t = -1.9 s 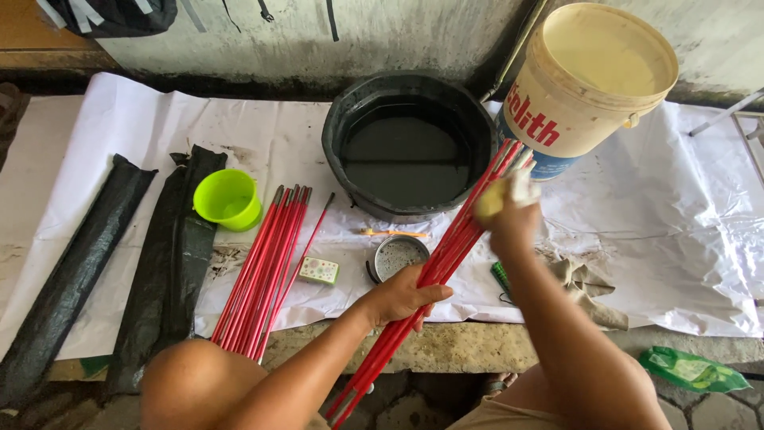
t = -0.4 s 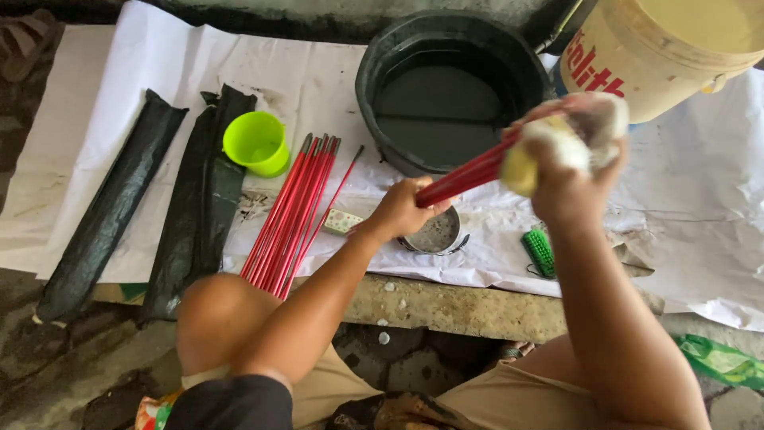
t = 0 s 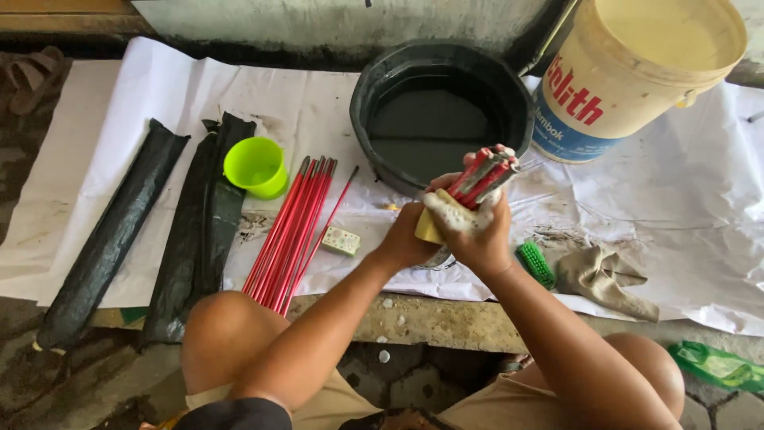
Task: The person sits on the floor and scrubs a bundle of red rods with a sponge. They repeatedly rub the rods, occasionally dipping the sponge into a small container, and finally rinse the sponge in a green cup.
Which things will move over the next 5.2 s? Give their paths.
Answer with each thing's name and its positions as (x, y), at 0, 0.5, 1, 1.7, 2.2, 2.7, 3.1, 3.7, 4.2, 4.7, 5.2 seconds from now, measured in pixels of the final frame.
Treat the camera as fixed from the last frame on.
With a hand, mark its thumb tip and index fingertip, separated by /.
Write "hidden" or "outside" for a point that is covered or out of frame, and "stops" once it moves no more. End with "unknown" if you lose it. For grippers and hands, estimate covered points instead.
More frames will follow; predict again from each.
bundle of red rods: (468, 191) (469, 187) (457, 218) (455, 208) (460, 197) (448, 202) (443, 200) (438, 206) (459, 192) (447, 213) (552, 181)
yellow sponge: (437, 222) (446, 215) (478, 191) (470, 223) (462, 226) (464, 217) (461, 215) (447, 229) (450, 218) (489, 191) (595, 166)
left hand: (447, 224)/(440, 217) (453, 235)/(464, 189) (469, 223)/(458, 190) (453, 222)/(451, 198) (449, 226)/(441, 187) (460, 228)/(458, 206) (454, 226)/(453, 206) (451, 235)/(458, 212) (441, 240)/(449, 213) (434, 243)/(430, 235) (447, 250)/(440, 236)
right hand: (427, 198)/(455, 171) (453, 195)/(480, 168) (460, 205)/(499, 159) (456, 228)/(468, 211) (452, 235)/(473, 177) (453, 218)/(474, 195) (454, 212)/(469, 197) (441, 212)/(465, 219) (436, 242)/(458, 215) (450, 192)/(469, 167) (564, 148)/(598, 132)

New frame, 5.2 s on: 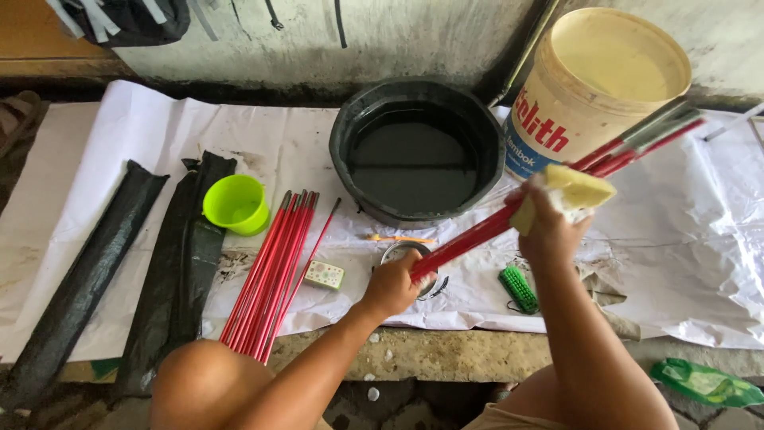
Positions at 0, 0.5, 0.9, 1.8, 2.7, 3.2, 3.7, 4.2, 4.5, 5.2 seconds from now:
bundle of red rods: (525, 209) (497, 230) (448, 217) (483, 200) (482, 252) (470, 245) (468, 246) (441, 272) (429, 287) (433, 289)
yellow sponge: (563, 195) (538, 195) (443, 250) (464, 227) (569, 185) (557, 193) (557, 192) (546, 196) (508, 208) (534, 193)
left hand: (431, 280)/(423, 266) (448, 311)/(444, 293) (439, 295)/(431, 295) (436, 297)/(443, 284) (431, 339)/(424, 327) (423, 294)/(413, 284) (422, 296)/(411, 291) (445, 296)/(429, 296) (443, 306)/(427, 304) (441, 316)/(430, 313)
right hand: (534, 179)/(563, 162) (529, 192)/(526, 197) (428, 235)/(423, 233) (470, 253)/(458, 224) (537, 190)/(530, 189) (539, 181)/(542, 188) (540, 185)/(534, 189) (534, 177)/(533, 185) (485, 191)/(495, 195) (536, 177)/(545, 178)

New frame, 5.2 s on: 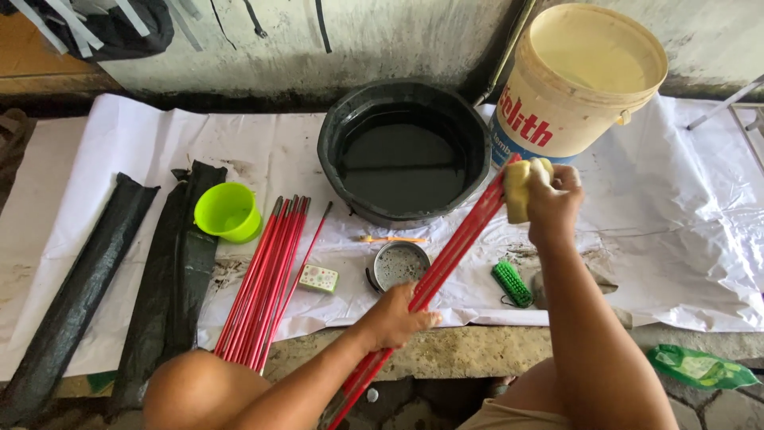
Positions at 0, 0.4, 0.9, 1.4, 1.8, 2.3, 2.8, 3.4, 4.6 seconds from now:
bundle of red rods: (427, 287) (425, 293) (427, 294) (432, 290) (432, 287) (438, 284) (435, 288) (415, 276) (421, 274)
yellow sponge: (523, 188) (520, 188) (526, 184) (509, 190) (518, 183) (529, 186) (510, 202) (415, 244) (445, 218)
left hand: (436, 313)/(425, 310) (435, 323)/(427, 314) (437, 317)/(433, 312) (440, 299)/(445, 296) (443, 296)/(438, 310) (451, 304)/(439, 324) (450, 300)/(438, 319) (431, 280)/(429, 283) (437, 288)/(435, 282)
right hand: (523, 171)/(533, 172) (525, 169)/(531, 173) (543, 172)/(538, 167) (516, 178)/(532, 176) (529, 181)/(534, 182) (512, 208)/(526, 177) (544, 175)/(544, 186) (405, 242)/(417, 225) (441, 211)/(461, 194)

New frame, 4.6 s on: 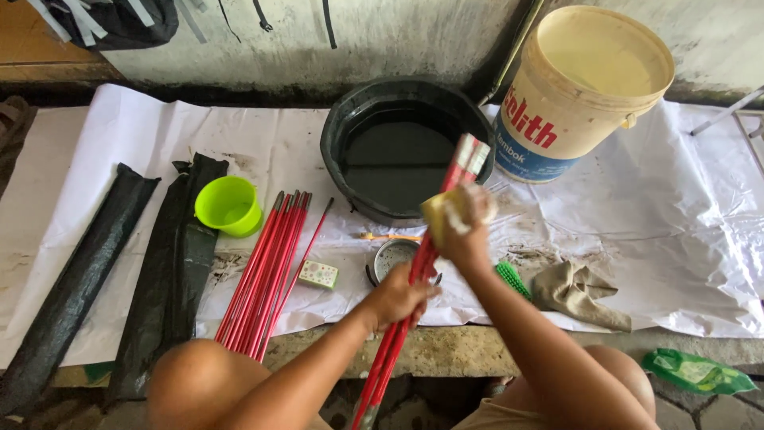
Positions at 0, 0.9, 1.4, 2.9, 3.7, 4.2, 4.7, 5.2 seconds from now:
bundle of red rods: (420, 272) (297, 197) (313, 213) (350, 232) (287, 221) (294, 206) (293, 208) (274, 220)
yellow sponge: (445, 216) (402, 246) (411, 245) (386, 262) (372, 318) (357, 317) (359, 305) (356, 297)
left hand: (436, 286)/(435, 280) (326, 184)/(337, 205) (349, 204)/(351, 223) (371, 235)/(372, 232) (307, 227)/(325, 222) (341, 233)/(335, 226) (331, 246)/(328, 238) (318, 235)/(312, 233)
right hand: (442, 209)/(462, 193) (385, 278)/(409, 252) (392, 283)/(397, 277) (353, 276)/(367, 268) (360, 324)/(357, 311) (326, 335)/(343, 300) (334, 308)/(342, 303) (334, 301)/(342, 302)

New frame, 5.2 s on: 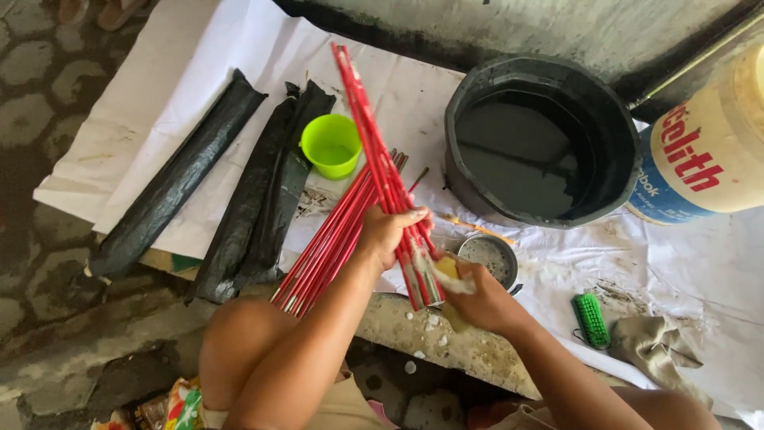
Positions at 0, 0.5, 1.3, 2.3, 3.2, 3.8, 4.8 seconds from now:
bundle of red rods: (386, 179) (407, 167) (399, 167) (391, 164) (382, 194) (372, 184) (393, 164)
yellow sponge: (450, 287) (464, 282) (473, 297) (481, 291) (461, 293) (446, 280) (481, 271)
left hand: (427, 209)/(418, 204) (444, 217)/(438, 204) (448, 216)/(435, 201) (446, 222)/(434, 209) (407, 205)/(402, 210) (404, 206)/(402, 211) (432, 207)/(426, 184)
right hand: (428, 283)/(432, 285) (460, 302)/(461, 273) (470, 304)/(464, 273) (447, 298)/(466, 279) (460, 283)/(452, 264) (435, 276)/(430, 263) (454, 266)/(462, 242)

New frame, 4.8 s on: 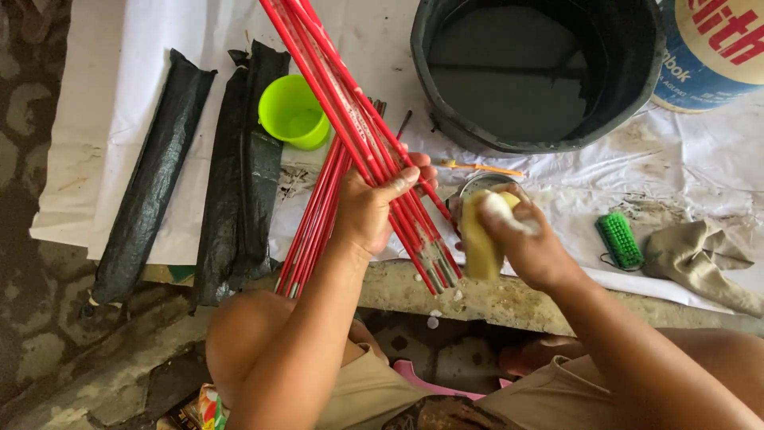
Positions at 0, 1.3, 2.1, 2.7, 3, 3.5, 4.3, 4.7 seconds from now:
bundle of red rods: (358, 131) (381, 171) (387, 182) (387, 138) (421, 155) (488, 186) (480, 195) (505, 209)
yellow sponge: (485, 233) (454, 250) (448, 244) (442, 256) (497, 208) (493, 215) (512, 201) (605, 143)
left hand: (415, 172)/(403, 145) (396, 154)/(400, 149) (352, 141)/(379, 149) (428, 164)/(411, 154) (446, 190)/(439, 170) (487, 231)/(498, 205) (496, 240)/(488, 216) (490, 271)/(488, 251)
right hand: (452, 234)/(458, 203) (437, 253)/(443, 232) (427, 245)/(437, 228) (421, 262)/(444, 243) (485, 206)/(495, 174) (507, 171)/(513, 171) (490, 190)/(503, 181) (576, 163)/(592, 132)

